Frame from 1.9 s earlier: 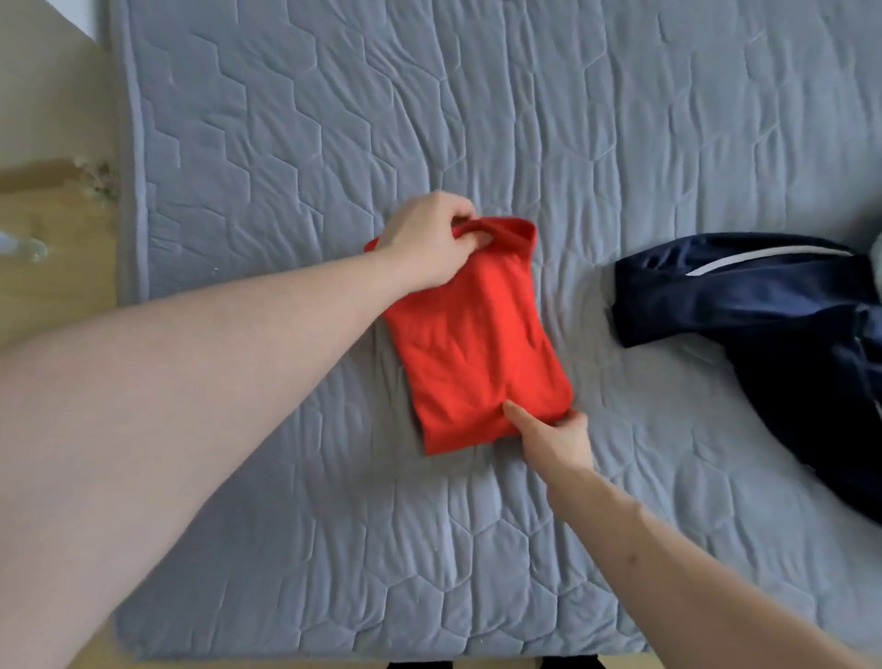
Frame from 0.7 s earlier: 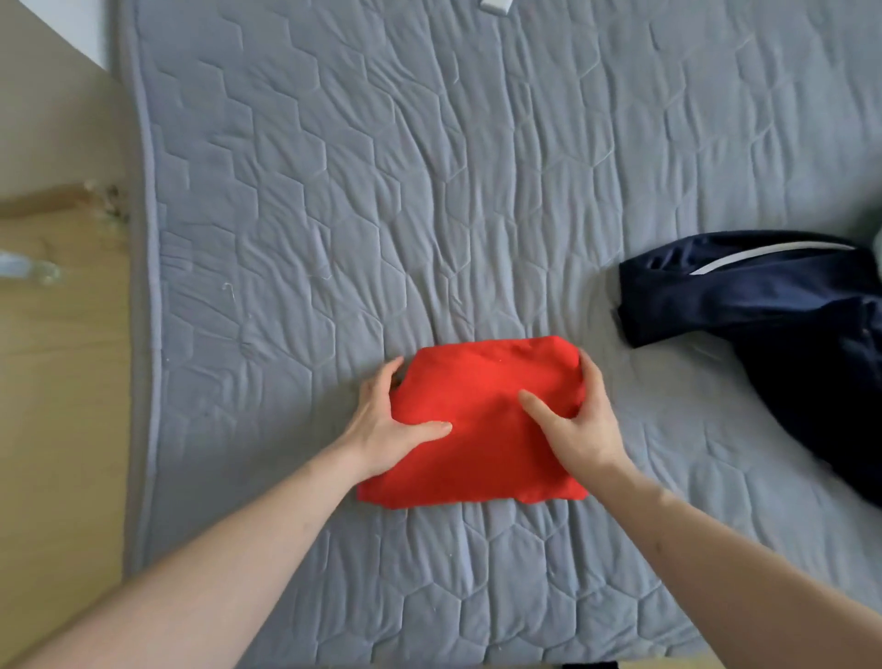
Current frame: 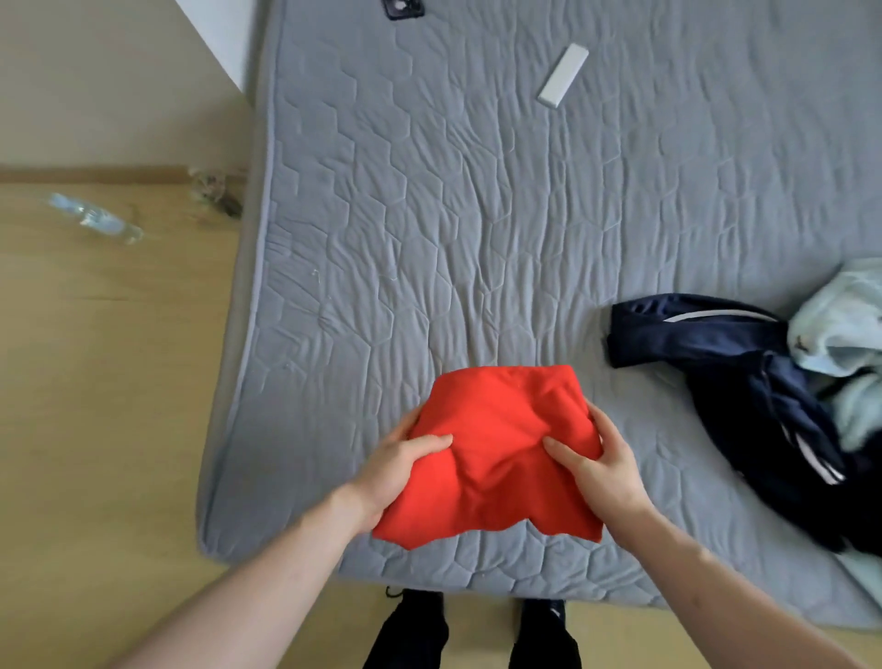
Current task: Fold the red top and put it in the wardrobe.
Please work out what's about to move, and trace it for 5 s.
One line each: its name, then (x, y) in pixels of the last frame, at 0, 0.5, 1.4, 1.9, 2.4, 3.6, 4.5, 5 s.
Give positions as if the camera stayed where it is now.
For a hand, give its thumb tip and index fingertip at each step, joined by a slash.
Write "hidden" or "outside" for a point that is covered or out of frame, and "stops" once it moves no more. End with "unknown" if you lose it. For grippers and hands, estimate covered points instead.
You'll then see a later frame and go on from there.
red top: (493, 452) outside hidden hidden hidden hidden hidden hidden
right hand: (542, 442)/(569, 402) outside/(388, 564) unknown

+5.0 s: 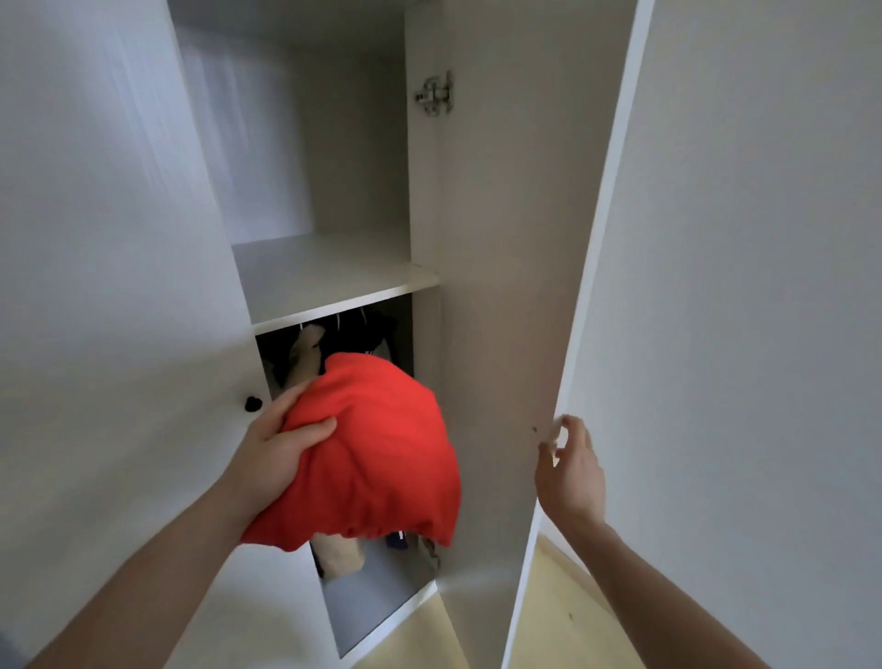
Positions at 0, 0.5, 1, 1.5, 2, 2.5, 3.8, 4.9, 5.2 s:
red top: (372, 455) (401, 377) (363, 262) (339, 268) (328, 268) (293, 280) (191, 289) (68, 261) (64, 260)
white middle wardrobe door: (513, 303) (506, 150) stops
white left wardrobe door: (117, 331) (117, 331) (117, 331) (117, 331) outside (19, 291) outside stops
left hand: (336, 420)/(331, 379) (370, 349)/(367, 308) (322, 234)/(308, 208) (320, 251)/(288, 239) (267, 309)/(257, 313) (259, 346)/(256, 360) (150, 316)/(120, 298) (38, 289)/(24, 275) (30, 289)/(14, 274)
right hand: (545, 443)/(554, 427) (477, 374)/(475, 356) (410, 263)/(419, 246) (365, 260)/(362, 253) (336, 279)/(337, 268) (304, 296)/(303, 283) (179, 312)/(183, 294) (67, 278)/(83, 264) (64, 273)/(76, 252)

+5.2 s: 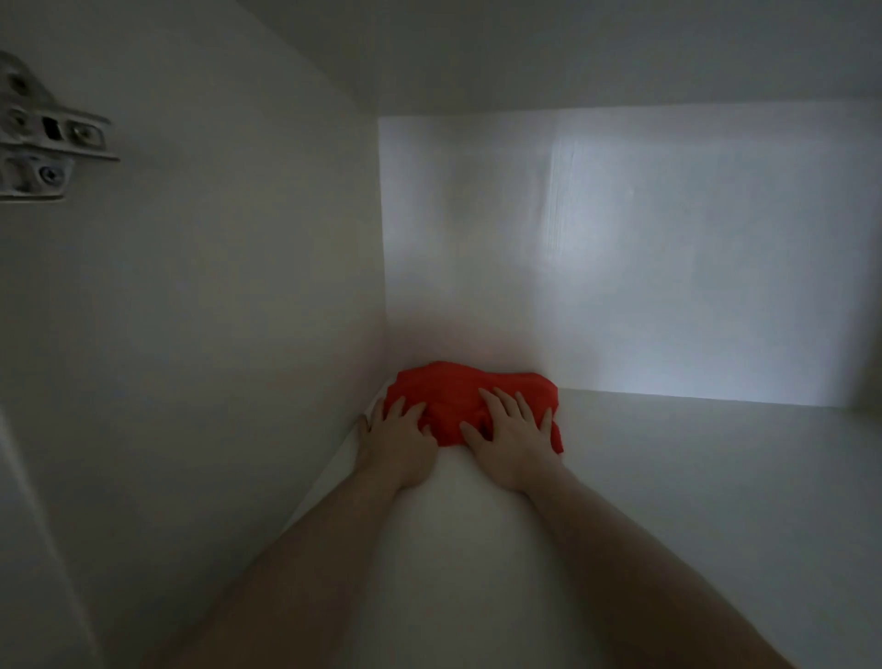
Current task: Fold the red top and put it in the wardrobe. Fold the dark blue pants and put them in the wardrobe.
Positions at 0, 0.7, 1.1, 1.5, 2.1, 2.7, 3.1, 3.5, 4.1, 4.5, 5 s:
red top: (469, 400) (461, 428) (461, 428) hidden hidden hidden hidden hidden hidden hidden hidden
left hand: (428, 423)/(422, 396) (511, 559)/(497, 475) unknown
right hand: (463, 419)/(482, 386) outside/(613, 556) unknown

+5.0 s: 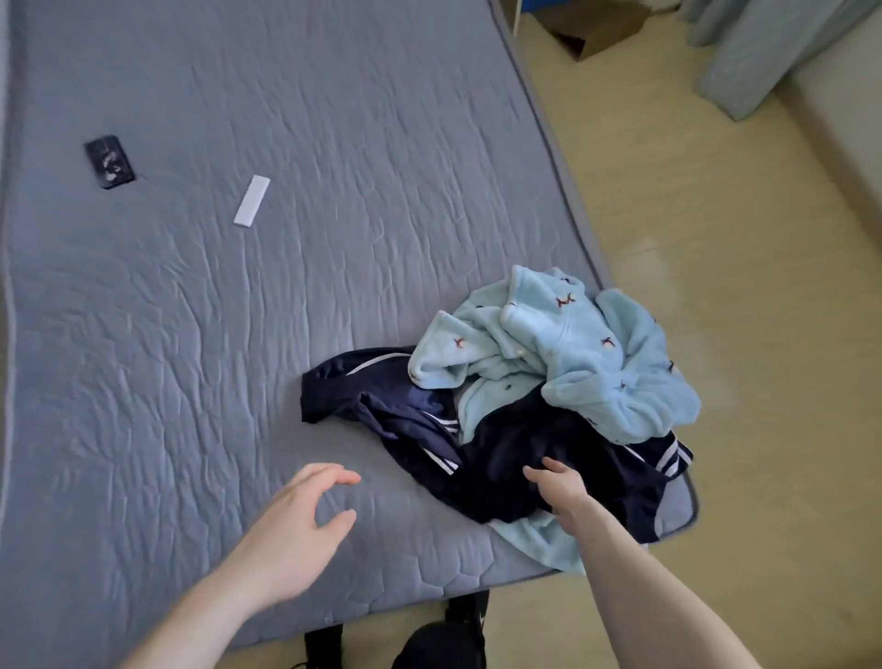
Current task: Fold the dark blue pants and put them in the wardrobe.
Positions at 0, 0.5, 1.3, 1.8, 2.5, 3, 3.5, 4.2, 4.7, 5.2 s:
dark blue pants with white stripes: (558, 462) (507, 493) outside outside outside outside outside hidden outside (103, 472)
left hand: (349, 504)/(361, 476) (329, 604)/(356, 563) outside unknown
right hand: (523, 474)/(538, 464) (531, 527)/(543, 538) unknown

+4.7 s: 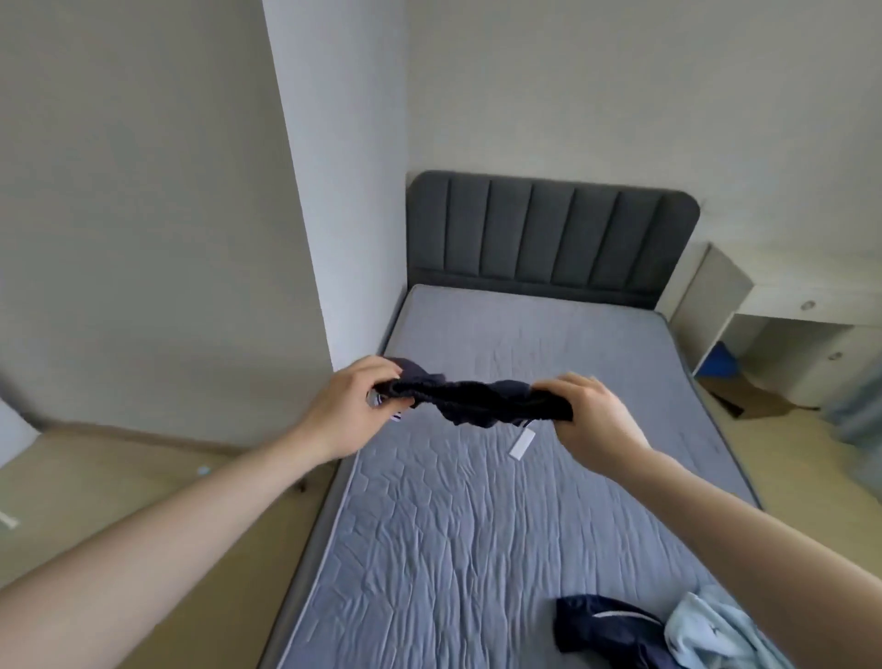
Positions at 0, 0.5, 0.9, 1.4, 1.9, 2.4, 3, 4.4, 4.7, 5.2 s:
dark blue pants with white stripes: (471, 400) (446, 618) (442, 648) (440, 658) (478, 624) (481, 622) (479, 603) (496, 574) (494, 572) (494, 564)
left hand: (405, 401)/(402, 390) outside outside outside outside outside (421, 594)/(403, 561) (423, 600)/(396, 555) (431, 604)/(396, 555) (427, 596)/(395, 555)
right hand: (561, 413)/(533, 389) outside outside outside outside outside (505, 615)/(503, 627) (524, 513)/(533, 516) (504, 503)/(507, 487) (513, 450)/(519, 463)

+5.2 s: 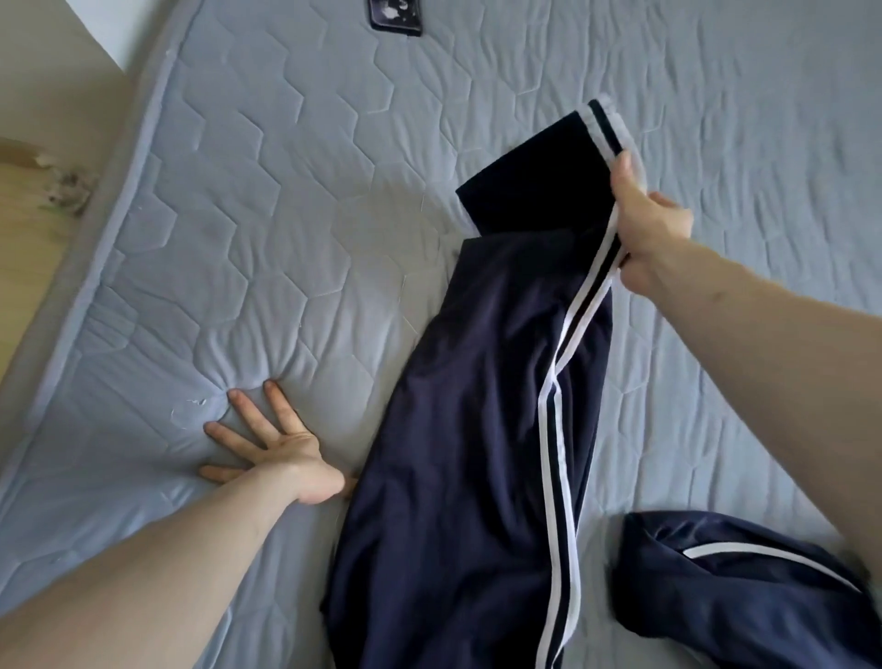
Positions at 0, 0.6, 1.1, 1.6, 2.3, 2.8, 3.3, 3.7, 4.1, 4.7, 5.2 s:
dark blue pants with white stripes: (489, 414) (482, 453) (473, 521) (469, 545) (455, 653) (519, 635) (510, 517) (513, 502) (494, 665) outside (513, 658)
left hand: (328, 486)/(255, 396) (351, 482)/(254, 389) (348, 524)/(273, 459) outside outside outside (363, 664)/(315, 593) (410, 638)/(358, 596) outside outside (430, 535)/(401, 542)
right hand: (611, 148)/(610, 195) (599, 355)/(594, 383) (508, 632)/(544, 632) outside outside outside outside/(592, 668) (505, 642)/(552, 625) outside outside (660, 639)/(644, 624)

